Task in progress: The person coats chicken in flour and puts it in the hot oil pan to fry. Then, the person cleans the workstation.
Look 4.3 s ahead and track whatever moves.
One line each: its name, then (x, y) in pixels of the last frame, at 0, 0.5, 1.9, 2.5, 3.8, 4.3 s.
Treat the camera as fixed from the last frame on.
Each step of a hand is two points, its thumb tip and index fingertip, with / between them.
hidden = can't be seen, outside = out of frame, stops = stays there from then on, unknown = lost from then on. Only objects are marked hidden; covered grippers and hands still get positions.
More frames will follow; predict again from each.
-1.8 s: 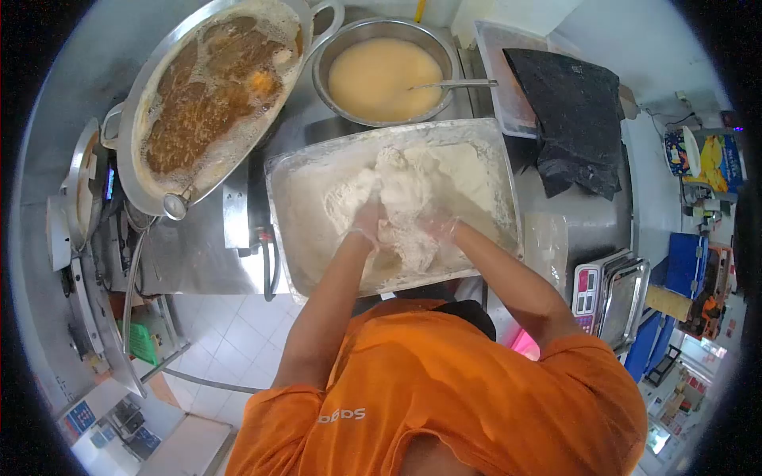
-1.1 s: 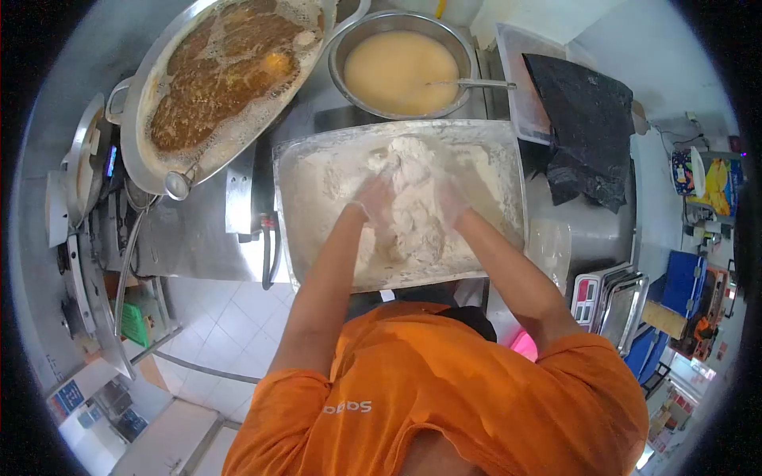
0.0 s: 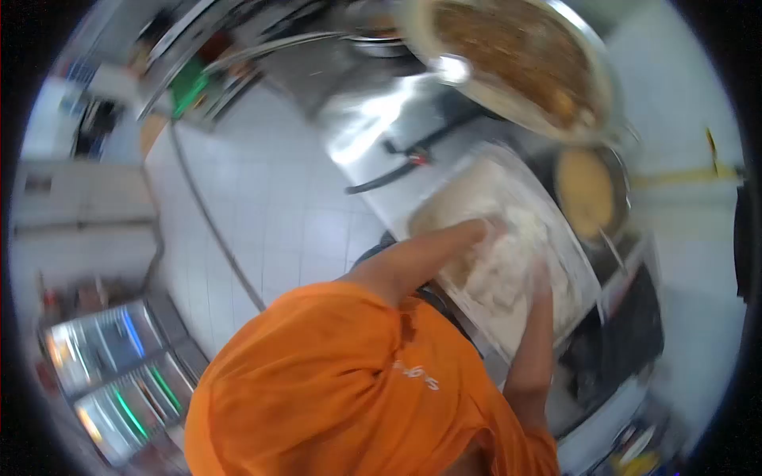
flour-coated chicken pieces: (514, 256) (520, 257) (500, 248) (505, 248) (500, 244) (495, 266)
left hand: (506, 240)/(511, 226) (520, 242)/(520, 230) (476, 244)/(490, 236) (489, 245)/(498, 226) (489, 239)/(507, 226) (479, 265)/(511, 253)
right hand: (531, 252)/(540, 243) (528, 271)/(536, 264) (506, 291)/(509, 284) (517, 265)/(529, 256) (518, 248)/(522, 239) (515, 271)/(516, 266)

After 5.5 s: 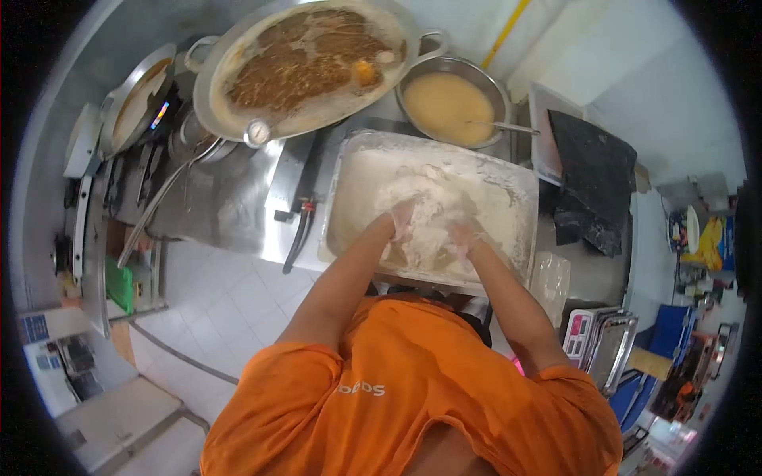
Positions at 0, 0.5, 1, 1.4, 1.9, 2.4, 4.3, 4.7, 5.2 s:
flour-coated chicken pieces: (429, 220) (443, 198) (445, 209) (439, 208) (470, 159) (156, 43) hidden hidden hidden
flour-coated chicken pieces: hidden hidden hidden hidden hidden hidden (445, 198) (437, 205) (460, 208)
left hand: (428, 207)/(432, 204) (405, 210)/(395, 202) (430, 212)/(421, 203) (414, 208)/(405, 190) (410, 242)/(407, 220) (267, 232)/(281, 206) (416, 187)/(406, 180) (411, 202)/(401, 196) (466, 208)/(462, 203)
right hand: (440, 221)/(440, 215) (452, 223)/(459, 217) (449, 218)/(451, 208) (447, 215)/(448, 208) (484, 158)/(484, 147) (156, 37)/(161, 24) (463, 181)/(479, 178) (444, 206)/(464, 189) (456, 216)/(465, 197)

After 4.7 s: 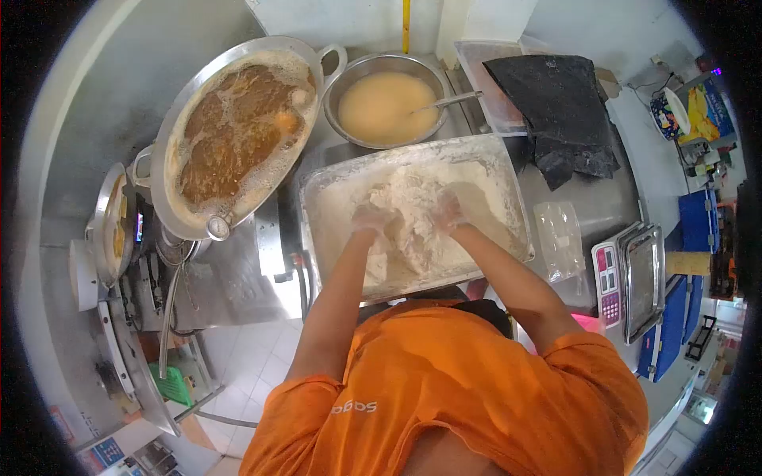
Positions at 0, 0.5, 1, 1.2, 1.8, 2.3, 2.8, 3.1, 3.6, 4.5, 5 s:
flour-coated chicken pieces: (414, 208) (432, 206) (426, 211) (426, 205) (432, 213) (436, 194) (114, 176) (82, 226) (104, 239) hidden hidden
left hand: (389, 216)/(379, 213) (436, 205)/(432, 201) (397, 192)/(385, 182) (404, 195)/(392, 185) (387, 218)/(381, 210) (376, 245)/(374, 232) (312, 286)/(311, 270) (238, 296)/(237, 282) (173, 297)/(174, 288) (261, 282)/(269, 260) (393, 228)/(385, 213)
right hand: (419, 207)/(433, 182) (433, 214)/(435, 191) (426, 213)/(421, 190) (424, 199)/(419, 175) (442, 210)/(435, 193) (451, 195)/(448, 185) (101, 177)/(97, 165) (73, 219)/(72, 214) (101, 235)/(101, 230) (56, 204)/(60, 198) (430, 207)/(432, 197)

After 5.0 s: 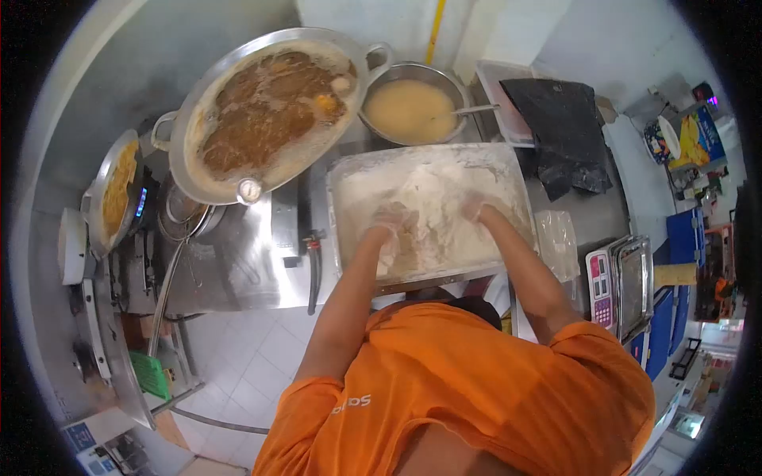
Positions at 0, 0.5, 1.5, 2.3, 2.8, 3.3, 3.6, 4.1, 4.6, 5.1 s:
flour-coated chicken pieces: (429, 226) (437, 222) (444, 225) (322, 91) (81, 194) (106, 230) (110, 218) hidden hidden hidden
left hand: (409, 221)/(401, 207) (431, 224)/(413, 215) (435, 219)/(434, 212) (405, 220)/(400, 217) (280, 244)/(282, 231) (204, 261)/(204, 250) (191, 275)/(191, 264) (222, 267)/(227, 253) (393, 233)/(386, 216) (426, 215)/(419, 197)
right hand: (448, 202)/(449, 193) (454, 225)/(452, 212) (447, 228)/(438, 212) (335, 89)/(317, 80) (76, 194)/(78, 187) (98, 224)/(96, 215) (106, 214)/(99, 207) (98, 164)/(100, 156) (302, 126)/(302, 120) (440, 208)/(438, 190)

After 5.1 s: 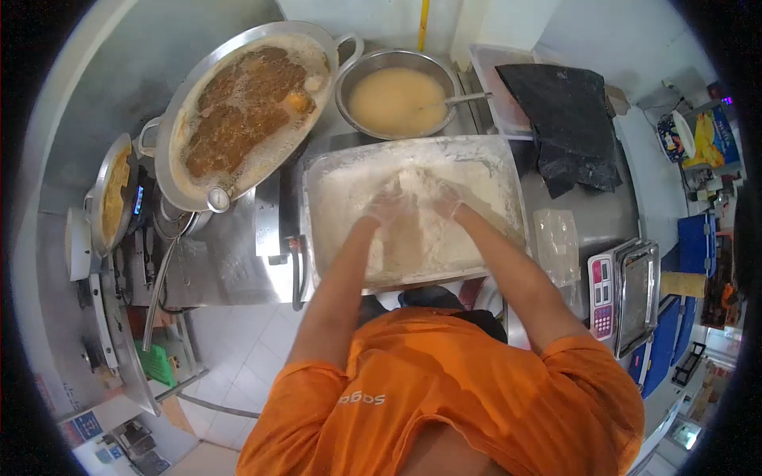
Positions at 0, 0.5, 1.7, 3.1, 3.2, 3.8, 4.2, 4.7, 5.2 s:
flour-coated chicken pieces: (412, 184) (429, 210) (420, 165) (110, 182) hidden hidden hidden hidden hidden
left hand: (412, 213)/(407, 192) (399, 258)/(399, 240) (385, 244)/(377, 222) (159, 279)/(167, 264) (159, 277)/(166, 264) (239, 263)/(243, 234) (385, 226)/(372, 206) (415, 243)/(413, 229) (397, 215)/(388, 206)
right hand: (428, 205)/(426, 186) (428, 208)/(430, 199) (438, 156)/(438, 151) (102, 183)/(102, 174) (98, 194)/(97, 187) (57, 159)/(61, 155) (358, 144)/(357, 146) (448, 238)/(452, 229) (441, 207)/(451, 205)

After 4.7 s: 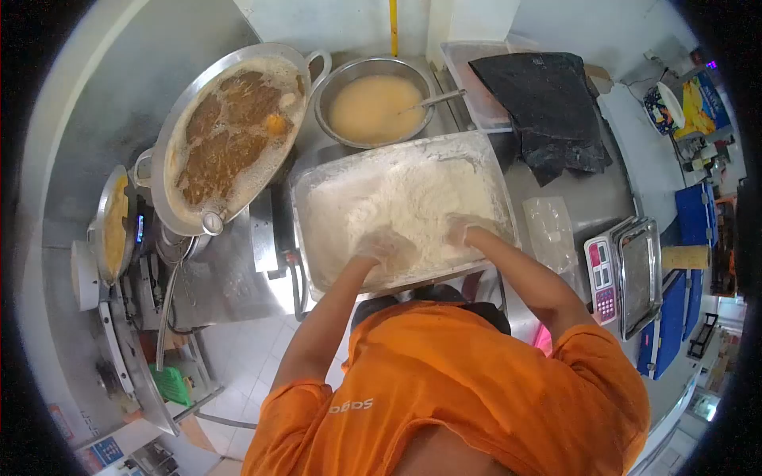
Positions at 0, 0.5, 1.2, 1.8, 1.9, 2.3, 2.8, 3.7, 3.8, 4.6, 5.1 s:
clear plastic gloves: hidden hidden hidden hidden hidden hidden (384, 213) (460, 219) (458, 220) (555, 232) (566, 230)
left hand: (404, 245)/(402, 233) (385, 220)/(376, 212) (387, 237)/(381, 220) (376, 237)/(367, 226) (365, 232)/(360, 223) (382, 226)/(381, 223) (390, 193)/(390, 193) (445, 212)/(437, 213) (449, 211)/(441, 214) (269, 272)/(280, 271) (268, 272)/(279, 273)
right hand: (438, 238)/(441, 228) (423, 209)/(434, 205) (440, 223)/(442, 214) (299, 130)/(303, 119) (353, 145)/(349, 142) (375, 206)/(371, 212) (404, 236)/(411, 222) (479, 213)/(480, 198) (483, 222)/(489, 204) (525, 252)/(535, 240) (518, 156)/(534, 158)

